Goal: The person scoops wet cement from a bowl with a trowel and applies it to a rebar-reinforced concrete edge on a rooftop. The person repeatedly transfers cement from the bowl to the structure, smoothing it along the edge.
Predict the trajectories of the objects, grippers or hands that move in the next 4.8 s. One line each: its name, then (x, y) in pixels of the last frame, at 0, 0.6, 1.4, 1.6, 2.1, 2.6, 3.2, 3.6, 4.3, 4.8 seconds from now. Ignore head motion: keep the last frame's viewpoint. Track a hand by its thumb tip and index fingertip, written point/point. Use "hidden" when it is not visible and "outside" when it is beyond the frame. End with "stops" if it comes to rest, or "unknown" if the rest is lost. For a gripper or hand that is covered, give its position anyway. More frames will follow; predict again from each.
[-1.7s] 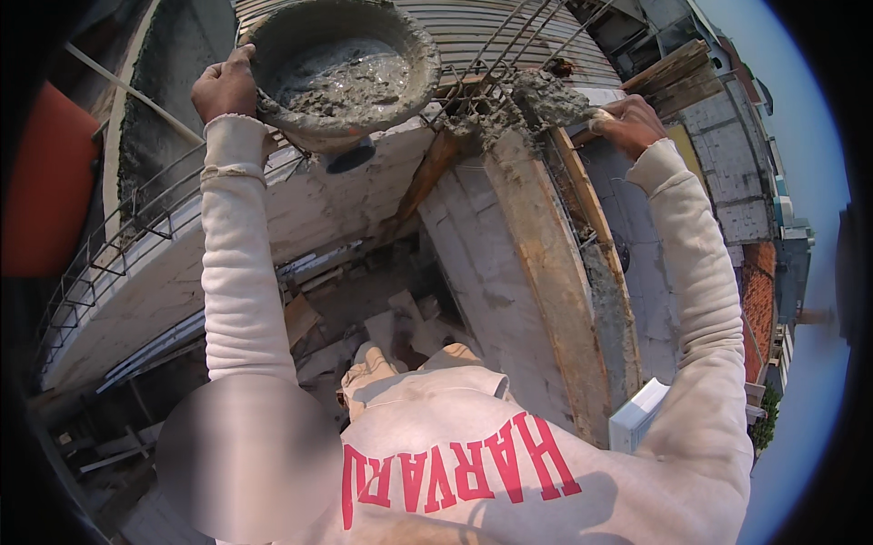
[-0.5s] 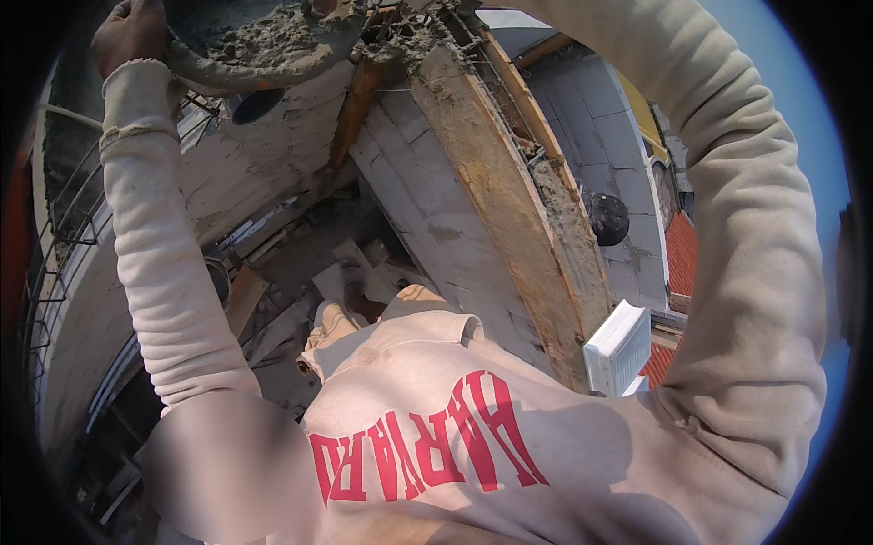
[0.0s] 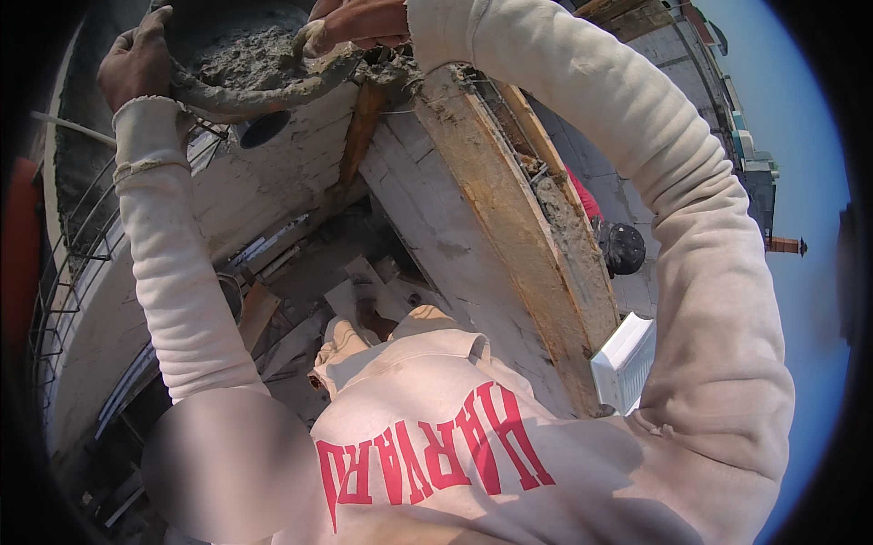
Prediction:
cement-coated bucket: (252, 52) (244, 44) (242, 51) (243, 52) (248, 51) (242, 48) (255, 49) (265, 39) (264, 33) (252, 42)
wooden-handled trowel: (306, 44) outside (477, 32) (508, 8) (407, 92) (391, 67) (414, 57) (370, 52) (291, 52) (262, 26)
left hand: (165, 8)/(156, 31) (143, 53)/(146, 66) (142, 49)/(142, 60) (140, 49)/(141, 65) (145, 50)/(147, 59) (146, 46)/(150, 49) (161, 40)/(159, 59) (180, 19)/(171, 45) (192, 3)/(184, 17) (167, 39)/(164, 57)
right hand: (282, 50)/(267, 46) outside (517, 57)/(520, 47) (536, 45)/(550, 34) (423, 114)/(404, 122) (411, 73)/(392, 80) (463, 123)/(454, 119) outside (304, 50)/(303, 37) (338, 18)/(343, 20)

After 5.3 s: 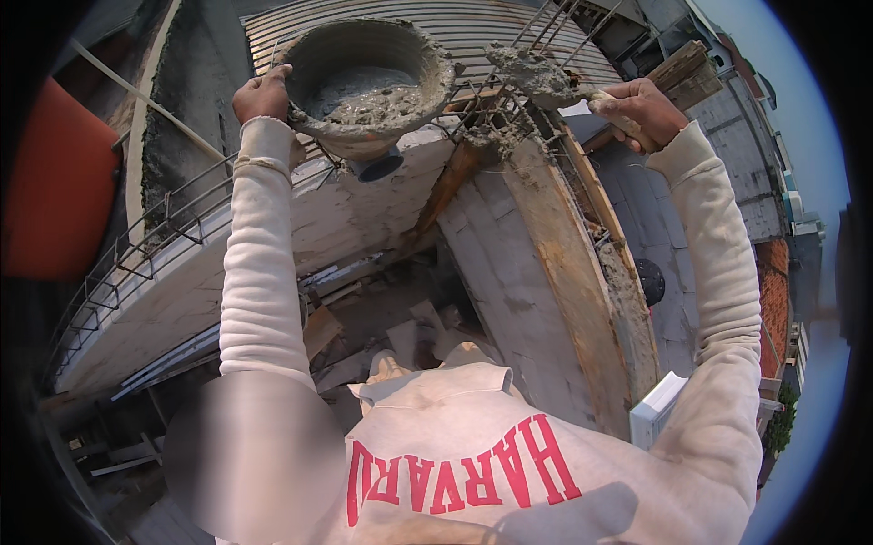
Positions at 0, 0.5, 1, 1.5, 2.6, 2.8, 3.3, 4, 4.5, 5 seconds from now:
cement-coated bucket: (367, 86) (360, 87) (374, 86) (391, 90) (369, 89) (368, 92) (367, 91) (358, 95) (353, 96) (361, 99)
wooden-handled trowel: (546, 82) (549, 111) (460, 48) (412, 101) (560, 92) (574, 113) (567, 98) (494, 137) (479, 145) (508, 138)
left hand: (286, 66)/(280, 83) (283, 69)/(275, 83) (303, 48)/(289, 62) (336, 38)/(325, 31) (292, 63)/(279, 73) (292, 63)/(281, 72) (288, 64)/(279, 70) (283, 66)/(277, 68) (284, 61)/(278, 66) (290, 70)/(289, 74)
right hand: (595, 105)/(592, 112) (574, 141)/(581, 130) (530, 81)/(533, 53) (423, 94)/(428, 85) (620, 101)/(620, 118) (614, 120)/(622, 125) (595, 127)/(598, 132) (507, 146)/(490, 149) (496, 156)/(478, 162) (540, 190)/(527, 187)

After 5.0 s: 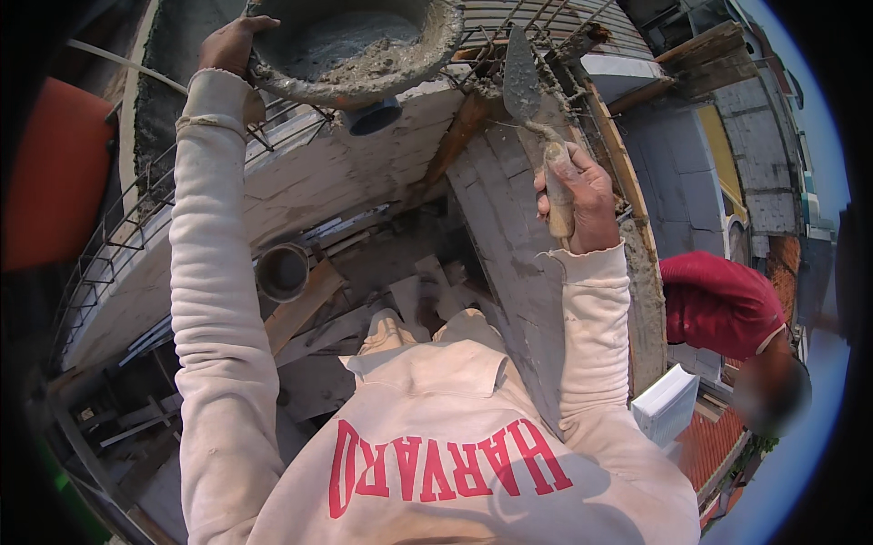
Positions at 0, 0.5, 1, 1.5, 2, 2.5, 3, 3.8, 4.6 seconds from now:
cement-coated bucket: (355, 44) (391, 51) (394, 48) (365, 37) (365, 28) (362, 37) (366, 29) (391, 46) (364, 28)
wooden-handled trowel: (524, 90) (476, 80) (428, 73) (362, 37) (539, 16) (566, 64) outside (411, 65) (563, 26)
left hand: (271, 18)/(273, 22) outside outside (288, 18)/(286, 19) (283, 13)/(274, 17) (276, 15)/(272, 21) (280, 13)/(282, 12) (318, 3)/outside (277, 17)/(275, 18)
right hand: (559, 154)/(543, 149) outside (434, 67)/(453, 68) (435, 24)/(447, 41) (620, 34)/(622, 56) (600, 75)/(610, 67) (611, 17)/outside (420, 60)/(432, 64) (641, 49)/(635, 65)

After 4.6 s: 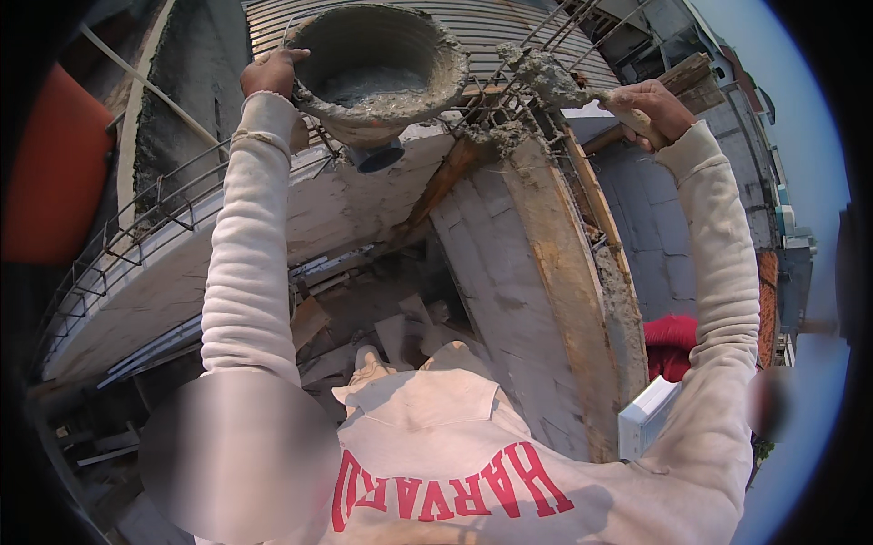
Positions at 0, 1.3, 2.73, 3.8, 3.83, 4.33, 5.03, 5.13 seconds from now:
cement-coated bucket: (377, 74) (423, 96) (384, 76) (395, 150) (395, 162) (382, 260) (424, 252) (430, 247)
wooden-handled trowel: (550, 80) hidden (578, 116) (452, 107) (437, 120) (416, 255) (467, 255) (496, 226)
left hand: (302, 53)/(298, 54) (362, 33)/(358, 31) (307, 49)/(302, 55) (324, 108)/(332, 98) (324, 122)/(333, 110) (342, 260)/(343, 237) (377, 266)/(376, 258) (382, 260)/(382, 254)
right hand: (614, 98)/(609, 111) (459, 83)/(479, 68) (618, 126)/(628, 134) (503, 148)/(506, 126) (488, 156)/(491, 136) (438, 267)/(443, 251) (526, 273)/(520, 269) (562, 251)/(557, 251)

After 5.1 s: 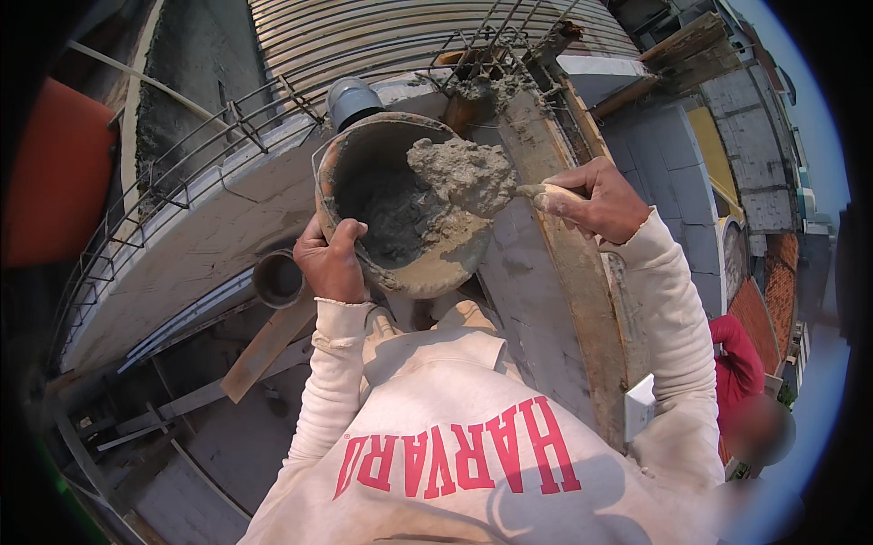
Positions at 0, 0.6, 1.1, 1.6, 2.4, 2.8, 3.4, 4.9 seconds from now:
cement-coated bucket: (404, 204) (363, 246) (378, 244) (388, 229) (418, 211) (388, 241) (355, 264) (322, 303)
wooden-handled trowel: (475, 178) (541, 47) (428, 203) (413, 262) (533, 121) (543, 60) (474, 97) (482, 98)
left hand: (353, 221)/(353, 214) (323, 269)/(324, 266) (341, 260)/(341, 263) (359, 244)/(358, 235) (374, 230)/(376, 223) (351, 262)/(353, 256) (321, 289)/(322, 284) (294, 337)/(295, 333)
right hand: (550, 204)/(547, 205) (573, 63)/(581, 53) (476, 228)/(483, 208) (430, 266)/(435, 256) (593, 144)/(592, 159) (575, 76)/(585, 70) (499, 126)/(489, 135) (500, 117)/(490, 122)

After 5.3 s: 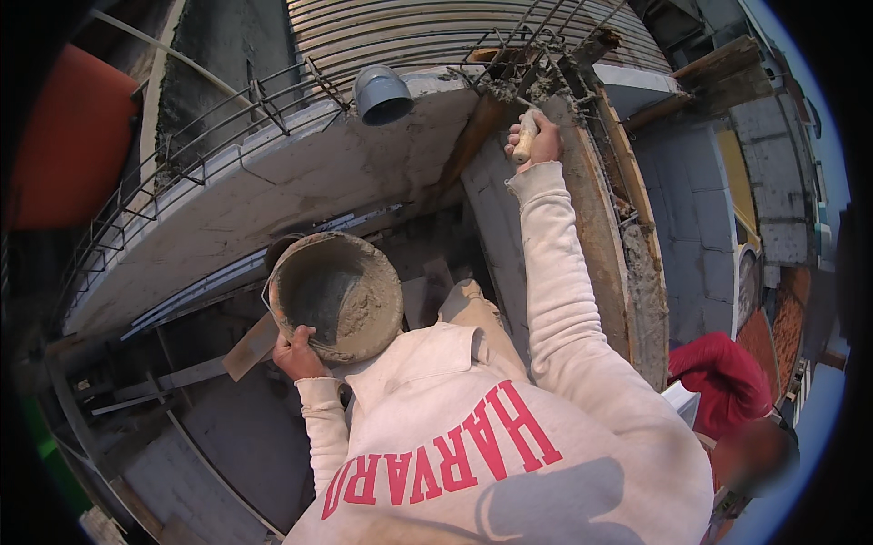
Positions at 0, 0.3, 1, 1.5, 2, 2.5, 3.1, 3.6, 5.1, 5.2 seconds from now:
cement-coated bucket: (336, 297) (327, 303) (327, 301) (335, 299) (358, 253) (386, 237) (419, 201) (355, 266) (429, 196) (431, 189)
wooden-handled trowel: (521, 90) (527, 72) (522, 59) (529, 64) (389, 217) (417, 262) (513, 151) (579, 70) (443, 210) (466, 184)
left hand: (304, 326)/(304, 325) (297, 333)/(298, 332) (299, 328)/(301, 327) (310, 327)/(313, 326) (329, 263)/(326, 270) (351, 247)/(351, 243) (368, 217)/(373, 214) (321, 284)/(324, 285) (377, 206)/(380, 189) (380, 197)/(383, 188)
right hand: (538, 111)/(522, 112) (541, 102)/(516, 99) (551, 80)/(558, 83) (573, 101)/(579, 95) (414, 232)/(414, 223) (436, 270)/(436, 257) (579, 194)/(568, 193) (607, 95)/(613, 85) (501, 246)/(493, 230) (538, 225)/(523, 211)

